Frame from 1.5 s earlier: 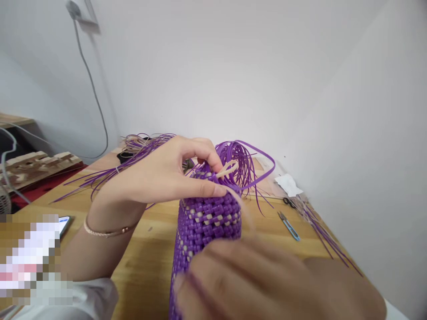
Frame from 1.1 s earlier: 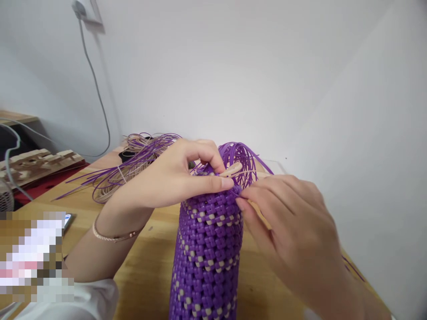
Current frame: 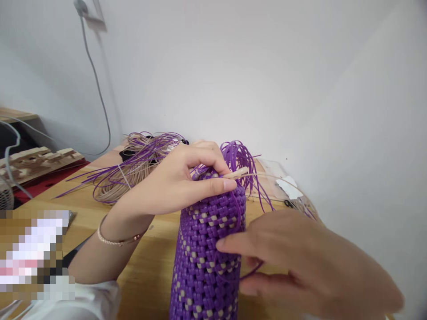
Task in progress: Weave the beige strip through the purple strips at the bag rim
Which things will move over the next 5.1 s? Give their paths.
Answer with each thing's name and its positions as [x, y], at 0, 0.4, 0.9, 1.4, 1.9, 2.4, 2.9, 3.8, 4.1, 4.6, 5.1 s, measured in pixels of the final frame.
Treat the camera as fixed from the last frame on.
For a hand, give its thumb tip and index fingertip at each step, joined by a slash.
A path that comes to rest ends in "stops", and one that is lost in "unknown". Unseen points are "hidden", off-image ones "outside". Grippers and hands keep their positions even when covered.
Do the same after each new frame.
purple woven bag: [209, 244] [210, 246] [211, 244] [210, 246] [209, 240] [213, 245] [209, 245] [218, 243] [218, 233] [215, 237] [215, 243]
beige weaving strip: [250, 174] [249, 174] [241, 172] [241, 177] [242, 176] [258, 176] [243, 177] [242, 156] [224, 163] [271, 218] [268, 184]
left hand: [238, 184]/[231, 187] [237, 183]/[230, 187] [235, 187]/[231, 188] [240, 188]/[235, 189] [236, 185]/[234, 188] [245, 164]/[226, 190] [233, 166]/[214, 192] [227, 157]/[218, 176] [223, 144]/[223, 154] [214, 134]/[220, 146] [236, 173]/[226, 167]
right hand: [244, 274]/[221, 251] [250, 263]/[231, 254] [242, 187]/[243, 194] [255, 150]/[235, 133] [277, 117]/[269, 127] [227, 151]/[221, 151] [253, 185]/[256, 192] [259, 156]/[252, 153] [223, 156]/[218, 158] [220, 176]/[222, 183] [242, 181]/[230, 171]

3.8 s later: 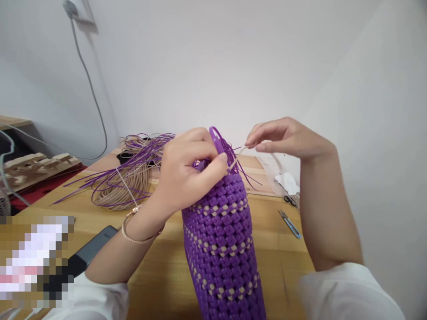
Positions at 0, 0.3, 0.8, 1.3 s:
purple woven bag: [220, 240] [220, 230] [216, 234] [217, 240]
beige weaving strip: [240, 152] [223, 159] [272, 212] [267, 178]
left hand: [225, 154]/[217, 173] [221, 140]/[221, 151] [211, 131]/[218, 142] [236, 169]/[225, 163]
right hand: [258, 151]/[251, 149] [222, 153]/[216, 155] [219, 172]/[222, 179] [242, 176]/[229, 167]

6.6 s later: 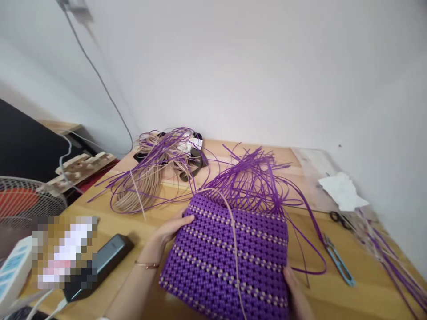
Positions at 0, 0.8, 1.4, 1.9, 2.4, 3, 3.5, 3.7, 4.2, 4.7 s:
purple woven bag: [228, 258] [239, 289] [231, 303] [221, 310] [225, 305] [226, 305] [219, 314] [217, 310] [222, 302] [224, 304]
beige weaving strip: [234, 231] [234, 231] [242, 271] [263, 302] [266, 278] [264, 231] [265, 261] [254, 285] [244, 304] [241, 302]
left hand: [195, 219]/[198, 204] [198, 261]/[195, 232] [178, 241]/[180, 236] [176, 234]/[181, 231] [178, 238]/[183, 234] [179, 243]/[182, 237] [175, 238]/[179, 235] [176, 238]/[179, 235] [174, 239]/[177, 237] [173, 241]/[176, 237]

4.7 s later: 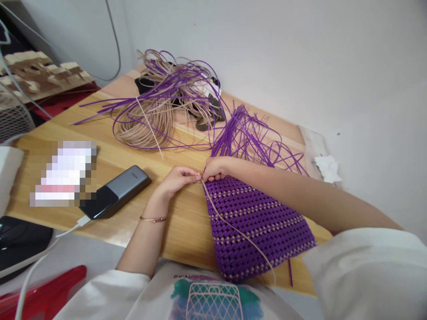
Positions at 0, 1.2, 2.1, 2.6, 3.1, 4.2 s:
beige weaving strip: [237, 231] [219, 238] [213, 235] [214, 239] [214, 237] [270, 235]
left hand: [203, 180]/[202, 179] [209, 179]/[206, 178] [211, 180]/[210, 176] [206, 183]/[206, 182] stops
right hand: [205, 183]/[209, 182] [199, 167]/[200, 166] [219, 175]/[217, 178] [201, 185]/[202, 188] [204, 181]/[202, 184] [210, 181]/[210, 180]

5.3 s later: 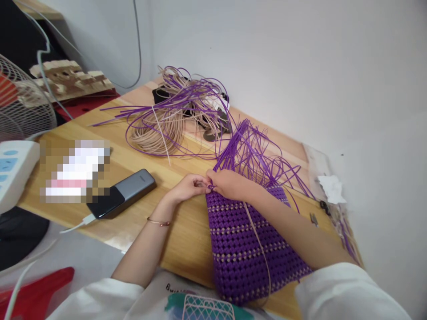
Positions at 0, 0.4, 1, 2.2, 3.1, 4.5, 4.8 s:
beige weaving strip: [257, 236] [258, 239] [259, 241] [261, 234] [257, 212] [262, 228] [260, 221]
left hand: [213, 193]/[211, 190] [212, 194]/[210, 189] [211, 191]/[211, 186] [213, 191]/[211, 190] [213, 191]/[213, 191] [213, 181]/[208, 189] [213, 183]/[213, 186]
right hand: [214, 188]/[210, 183] [213, 187]/[209, 188] [210, 187]/[209, 183] [210, 175]/[201, 168] [218, 153]/[211, 143] [218, 185]/[214, 187] [218, 183]/[214, 182]

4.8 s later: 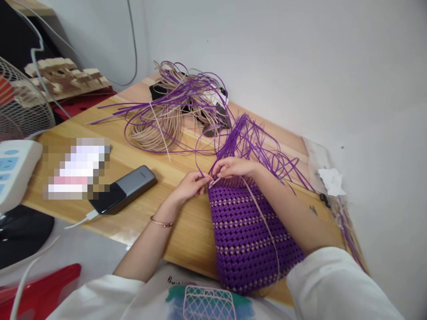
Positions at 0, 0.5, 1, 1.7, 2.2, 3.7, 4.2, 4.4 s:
purple woven bag: [252, 235] [255, 234] [256, 233] [258, 239] [259, 238] [255, 236] [257, 243] [259, 242]
beige weaving strip: [260, 213] [269, 193] [246, 185] [296, 251] [297, 257] [265, 206] [239, 161] [221, 185]
left hand: [213, 178]/[213, 181] [215, 180]/[216, 183] [213, 176]/[209, 180] [203, 170]/[197, 173] [215, 190]/[216, 190] [221, 193]/[217, 193] stops
right hand: [218, 178]/[214, 177] [237, 172]/[234, 171] [217, 176]/[218, 180] [217, 188]/[216, 191] [219, 184]/[222, 186] [295, 239]/[286, 233] [249, 170]/[248, 164] [225, 182]/[223, 182]

